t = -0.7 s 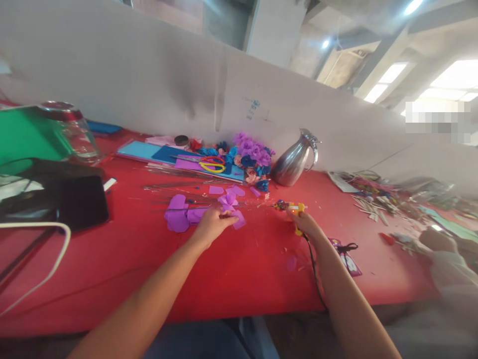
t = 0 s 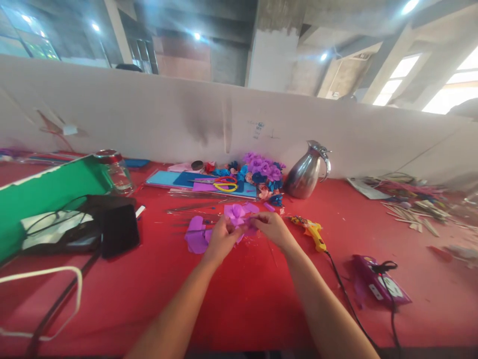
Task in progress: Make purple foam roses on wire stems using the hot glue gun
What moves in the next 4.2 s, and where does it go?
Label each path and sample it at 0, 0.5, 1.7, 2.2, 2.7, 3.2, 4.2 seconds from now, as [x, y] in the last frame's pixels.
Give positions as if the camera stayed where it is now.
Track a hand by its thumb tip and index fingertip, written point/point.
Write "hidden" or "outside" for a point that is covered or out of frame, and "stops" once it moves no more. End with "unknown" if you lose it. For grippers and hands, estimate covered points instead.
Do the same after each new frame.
purple foam petal: [251, 211] [275, 182] [254, 212] [254, 213] [255, 214] [254, 212] hidden
left hand: [250, 225]/[242, 220] [238, 218]/[237, 222] [245, 224]/[242, 226] [245, 224]/[242, 222] [247, 222]/[243, 223] [247, 223]/[241, 227] [242, 221]/[241, 226]
right hand: [252, 221]/[246, 223] [283, 182]/[277, 182] [256, 206]/[249, 211] [254, 208]/[249, 213] [257, 207]/[251, 213] [257, 213]/[251, 214] [246, 218]/[248, 212]

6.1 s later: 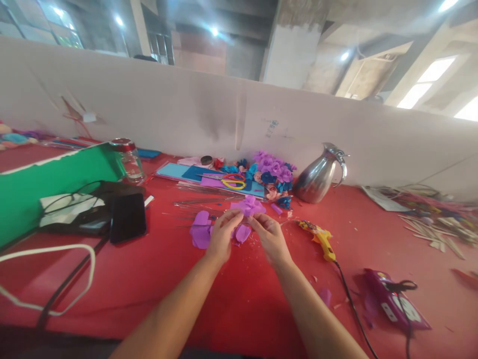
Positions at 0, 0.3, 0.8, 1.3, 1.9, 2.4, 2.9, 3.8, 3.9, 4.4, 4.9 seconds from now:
purple foam rose on wire stem: [249, 206] [249, 207] [244, 208] [243, 210] [245, 214] [249, 223] [241, 213] [244, 213] [243, 213] [243, 214] [239, 208]
left hand: [244, 215]/[245, 213] [243, 216]/[243, 216] [243, 218]/[239, 216] [246, 220]/[244, 217] [249, 224]/[245, 218] [250, 231]/[243, 222] [244, 222]/[237, 218] [247, 224]/[241, 219] [248, 224]/[242, 219] [248, 225]/[243, 218] [245, 216]/[243, 213]
right hand: [249, 218]/[246, 220] [248, 218]/[246, 220] [246, 220]/[243, 224] [246, 221]/[244, 229] [263, 212]/[258, 219] [261, 213]/[259, 222] [267, 210]/[260, 224] [260, 216]/[259, 219] [258, 216]/[257, 222] [263, 214]/[261, 220] [248, 224]/[246, 222]

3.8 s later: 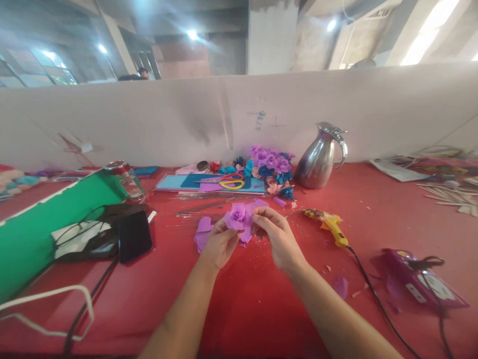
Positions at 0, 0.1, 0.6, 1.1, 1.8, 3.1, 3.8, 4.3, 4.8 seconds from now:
purple foam rose on wire stem: [238, 215] [238, 216] [238, 216] [234, 210] [236, 211] [237, 221] [223, 205] [224, 217] [228, 219]
left hand: [243, 225]/[238, 221] [244, 225]/[239, 221] [245, 227]/[239, 220] [241, 218]/[240, 215] [241, 219]/[238, 218] [245, 228]/[240, 228] [231, 213]/[228, 210] [242, 230]/[241, 230] [239, 234]/[243, 232]
right hand: [253, 216]/[254, 219] [252, 216]/[253, 222] [257, 213]/[257, 220] [246, 225]/[245, 223] [244, 229]/[239, 229] [248, 227]/[240, 231] [253, 234]/[249, 232] [253, 235]/[251, 236] [251, 238]/[251, 239]

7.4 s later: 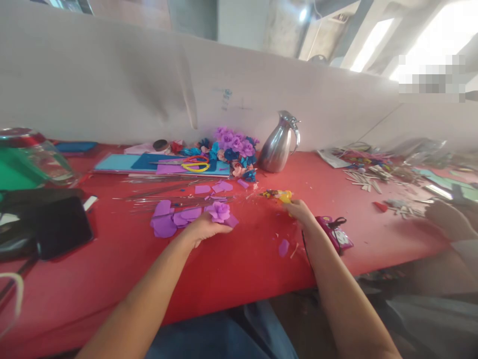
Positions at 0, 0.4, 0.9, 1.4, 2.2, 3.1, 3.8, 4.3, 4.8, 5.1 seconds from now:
yellow hot glue gun: [283, 197] [284, 201] [265, 222] [262, 226] [262, 222] [262, 219] [279, 187] [280, 193] stops
purple foam rose on wire stem: [219, 211] [217, 213] [221, 215] [224, 217] [226, 216] [225, 218] [190, 206] [175, 202] [179, 199] [189, 194]
purple foam petal: [232, 221] [227, 230] [227, 231] [228, 230] [229, 229] [229, 233] [207, 199] [208, 192] [212, 190] [219, 187]
left hand: [233, 230]/[231, 223] [227, 236]/[223, 228] [223, 230]/[220, 230] [229, 231]/[225, 229] [229, 230]/[226, 230] [227, 233]/[223, 231] [214, 203]/[213, 204] [203, 196]/[199, 197] [208, 198]/[204, 197] [210, 199]/[206, 198]
right hand: [280, 205]/[282, 207] [277, 218]/[278, 210] [263, 236]/[271, 239] [262, 237]/[268, 243] [261, 233]/[270, 239] [260, 228]/[269, 234] [276, 190]/[282, 196] [208, 204]/[211, 200] [213, 197]/[217, 199] [219, 194]/[225, 197]

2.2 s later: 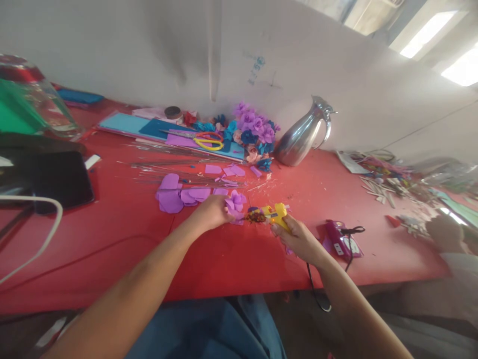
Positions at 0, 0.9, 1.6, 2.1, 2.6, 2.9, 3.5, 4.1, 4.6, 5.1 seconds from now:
yellow hot glue gun: [275, 214] [275, 211] [294, 181] [294, 188] stops
purple foam rose on wire stem: [236, 201] [235, 203] [202, 184] [185, 176] [190, 174] [202, 170] [212, 160] [210, 161] [212, 160] [220, 165]
purple foam petal: [238, 215] [238, 219] [221, 180] [223, 172] [228, 171] [237, 169] [256, 159] [245, 170] [234, 181] [231, 182]
left hand: [237, 217]/[235, 216] [235, 219]/[231, 216] [228, 185]/[226, 186] [218, 175]/[212, 175] [223, 178]/[217, 177] [224, 179]/[219, 178] [222, 174]/[220, 172] [216, 172]/[210, 171] [218, 174]/[211, 172] [227, 176]/[222, 169]
right hand: [272, 226]/[279, 233] [272, 221]/[279, 228] [291, 183]/[296, 191] [223, 185]/[225, 181] [229, 179]/[232, 182] [237, 176]/[241, 181] [255, 168]/[255, 170] [246, 175]/[249, 180] [240, 186]/[242, 182] [237, 186]/[240, 181]

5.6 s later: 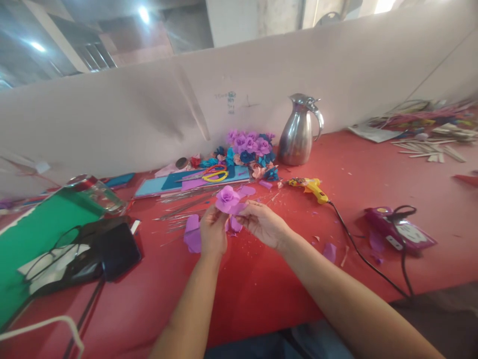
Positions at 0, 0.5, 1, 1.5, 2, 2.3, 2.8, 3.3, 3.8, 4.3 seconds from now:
purple foam rose on wire stem: [227, 199] [231, 200] [230, 199] [232, 194] [236, 195] [238, 196] [233, 199] [230, 205] [235, 205] [232, 196]
left hand: [233, 208]/[229, 202] [233, 210]/[229, 204] [230, 208]/[229, 205] [232, 208]/[231, 205] [234, 209]/[234, 205] [235, 210]/[234, 206] [233, 210]/[231, 207] [238, 214]/[234, 209] [240, 215]/[238, 207] [234, 211]/[235, 208]
right hand: [240, 212]/[244, 209] [237, 211]/[245, 211] [235, 211]/[240, 208] [237, 207]/[240, 205] [238, 209]/[242, 210] [242, 213]/[237, 212] [236, 211]/[237, 210] [236, 215]/[231, 215] [237, 215]/[235, 221] [234, 211]/[234, 207]

